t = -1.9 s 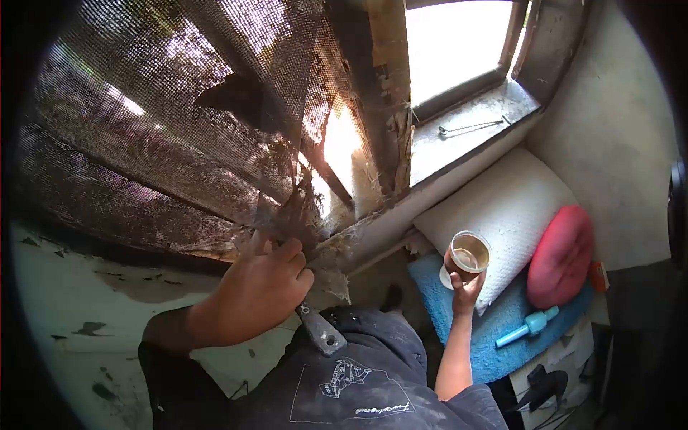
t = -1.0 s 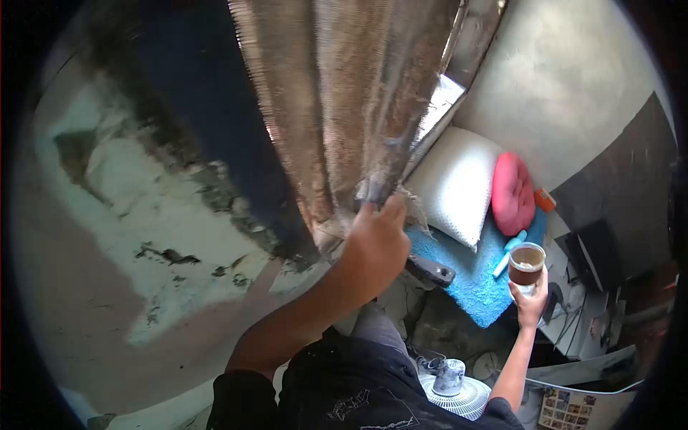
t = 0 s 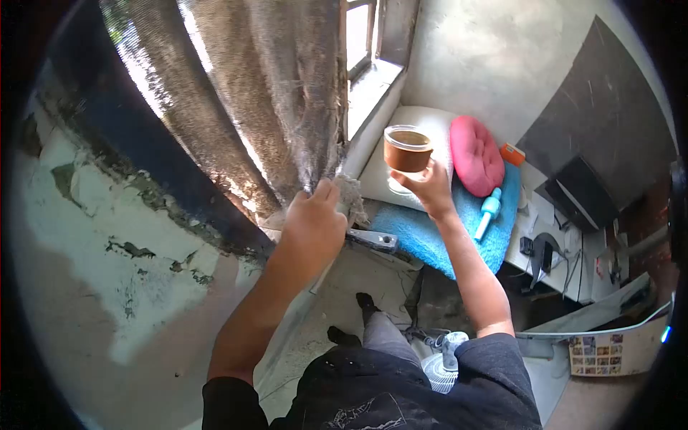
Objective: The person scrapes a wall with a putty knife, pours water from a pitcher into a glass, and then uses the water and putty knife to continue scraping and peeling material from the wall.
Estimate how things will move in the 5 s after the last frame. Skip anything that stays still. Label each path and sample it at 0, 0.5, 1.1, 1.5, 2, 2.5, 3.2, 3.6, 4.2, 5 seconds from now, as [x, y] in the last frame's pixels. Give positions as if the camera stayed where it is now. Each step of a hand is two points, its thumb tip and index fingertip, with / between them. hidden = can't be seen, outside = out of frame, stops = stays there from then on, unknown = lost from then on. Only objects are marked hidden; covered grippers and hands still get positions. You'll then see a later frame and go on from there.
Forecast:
putty knife with black handle: [353, 234] [364, 235] [369, 280] [356, 322] outside outside outside outside outside outside
glass with brown leather sleeve: [406, 154] [362, 151] [441, 239] [475, 328] [470, 420] outside outside outside outside outside
plastic pitcher with green lid: hidden hidden [509, 399] [509, 399] [509, 399] [509, 399] [509, 399] [509, 399] [511, 403] outside
brown mesh curtain: [258, 97] [258, 102] [238, 106] stops
left hand: [332, 229]/[327, 228] [342, 228]/[336, 227] [362, 279]/[367, 273] [387, 320]/[368, 331] outside/[440, 409] outside outside outside outside outside/[564, 427]
right hand: [391, 174]/[402, 153] [374, 182]/[378, 154] [424, 253]/[460, 221] [459, 326]/[500, 308] outside/[481, 405] outside outside [513, 407]/[519, 401] [509, 411]/[508, 411] unknown

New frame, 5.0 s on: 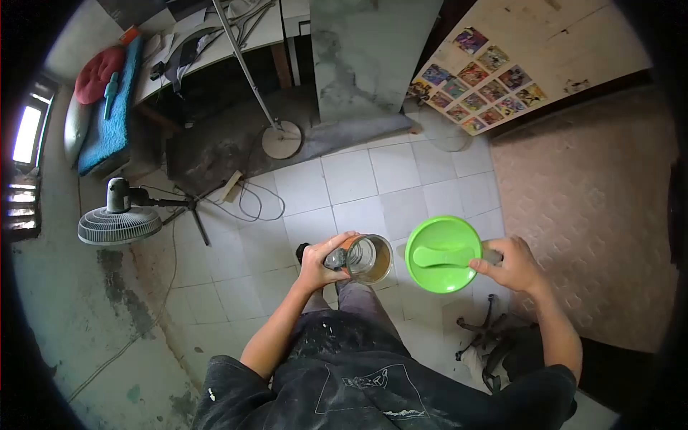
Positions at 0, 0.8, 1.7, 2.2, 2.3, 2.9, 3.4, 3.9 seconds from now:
putty knife with black handle: [335, 259] [344, 278] [345, 278] [345, 276] [344, 276] [347, 271] [338, 252] [300, 224]
glass with brown leather sleeve: [365, 259] [376, 276] [382, 276] [381, 273] [380, 273] [383, 271] [378, 255] [328, 228]
plastic pitcher with green lid: [443, 254] [439, 302] [451, 314] [461, 322] [462, 323] [473, 323] [469, 292] [387, 226]
left hand: [356, 274]/[352, 232] [356, 295]/[357, 247] [360, 298]/[354, 248] [360, 295]/[354, 244] [360, 293]/[355, 244] [364, 291]/[358, 241] [367, 276]/[361, 224] [333, 228]/[326, 204]
right hand: [468, 266]/[477, 257] [463, 315]/[518, 287] [467, 332]/[540, 315] [477, 338]/[548, 322] [474, 339]/[545, 324] [482, 340]/[552, 324] [499, 301]/[532, 300] [405, 235]/[405, 250]

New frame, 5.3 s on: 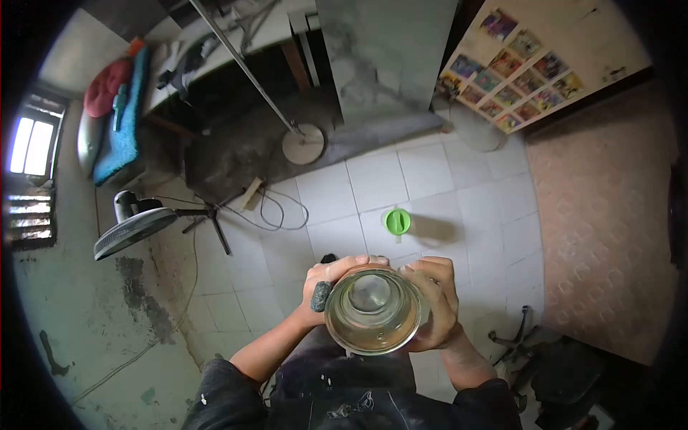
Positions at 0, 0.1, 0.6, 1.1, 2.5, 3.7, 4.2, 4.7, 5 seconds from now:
putty knife with black handle: [320, 297] [312, 329] hidden hidden hidden hidden hidden hidden hidden
glass with brown leather sleeve: [372, 307] [376, 346] hidden hidden hidden hidden hidden hidden hidden
left hand: [371, 295]/[369, 259] [369, 333]/[368, 282] unknown
right hand: [373, 334]/[400, 271] [368, 360]/[402, 305] unknown

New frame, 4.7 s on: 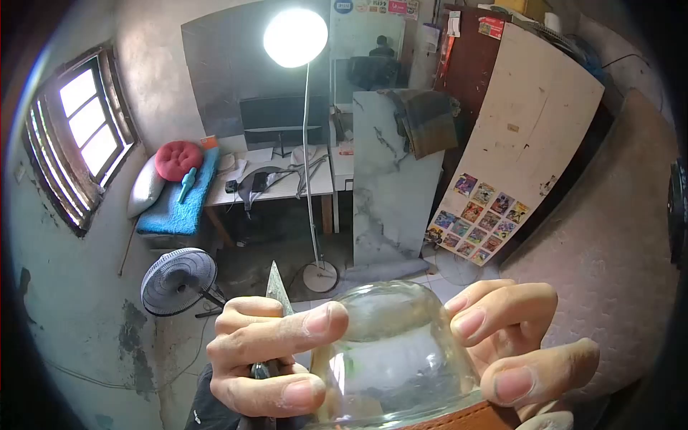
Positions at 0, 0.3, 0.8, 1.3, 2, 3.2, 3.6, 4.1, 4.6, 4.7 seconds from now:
putty knife with black handle: [267, 365] [260, 384] [266, 385] [332, 306] [318, 363] [331, 364] [338, 389] outside hidden hidden
glass with brown leather sleeve: [398, 371] [402, 392] [412, 389] [413, 275] [363, 321] [365, 333] [365, 333] hidden hidden hidden
left hand: [345, 396]/[324, 390] [358, 407]/[325, 413] [344, 409]/[324, 404] [384, 291]/[359, 246] [319, 357]/[325, 357] [323, 354]/[330, 353] [341, 392]/[338, 391] outside unknown
right hand: outside/[498, 387] outside/[519, 407] outside [392, 287]/[425, 230] [356, 324]/[372, 317] [356, 364]/[371, 349] [370, 374]/[369, 369] outside unknown

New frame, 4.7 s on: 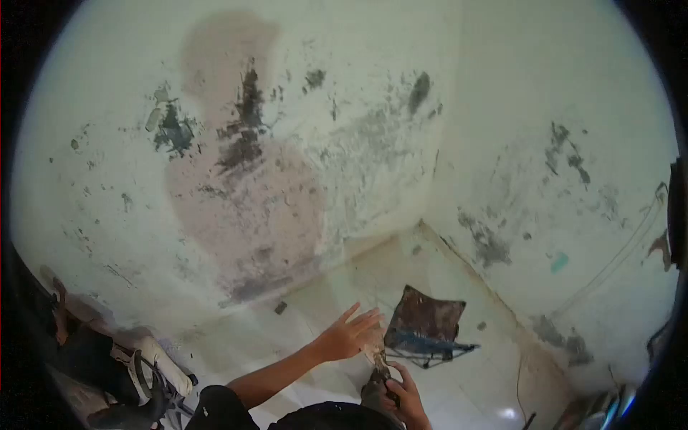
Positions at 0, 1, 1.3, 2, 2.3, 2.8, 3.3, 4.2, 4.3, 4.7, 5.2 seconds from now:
putty knife with black handle: [381, 367] [340, 129] [336, 79] [337, 41] [338, 41] [338, 41] [333, 34] [333, 29] [335, 30] [332, 27] [332, 25]
left hand: [363, 343]/[385, 328] [292, 140]/[302, 131] [319, 76]/[327, 68] [323, 34]/[330, 26] [324, 36]/[331, 28] [324, 37]/[330, 29] [323, 29]/[327, 22] [321, 26]/[324, 23] [322, 27]/[324, 27] [321, 23]/[327, 19] [319, 23]/[324, 19]
right hand: [386, 381]/[388, 363] [343, 142]/[343, 130] [339, 94]/[336, 77] [341, 54]/[337, 39] [343, 52]/[339, 40] [343, 54]/[339, 40] [337, 46]/[333, 32] [339, 40]/[335, 28] [340, 41]/[337, 28] [336, 39]/[333, 26] [338, 36]/[334, 23]

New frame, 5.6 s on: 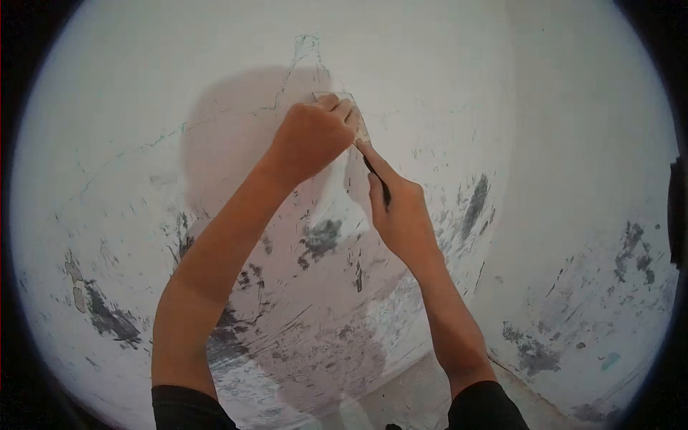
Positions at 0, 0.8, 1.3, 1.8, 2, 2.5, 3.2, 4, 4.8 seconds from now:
putty knife with black handle: [362, 143] [367, 160] [362, 154] [359, 143] [356, 141] [367, 154] [360, 145] [369, 158] [369, 157]
left hand: [331, 127]/[345, 113] [336, 142]/[349, 128] [330, 133]/[341, 121] [334, 128]/[336, 125] [326, 121]/[342, 108] [340, 135]/[353, 123] [332, 130]/[344, 116] [342, 140]/[353, 127] [341, 140]/[356, 129]
right hand: [374, 181]/[365, 140] [381, 194]/[372, 157] [373, 188]/[362, 152] [376, 176]/[363, 141] [370, 171]/[358, 135] [379, 189]/[371, 152] [369, 178]/[362, 140] [379, 191]/[371, 156] [380, 198]/[370, 161]

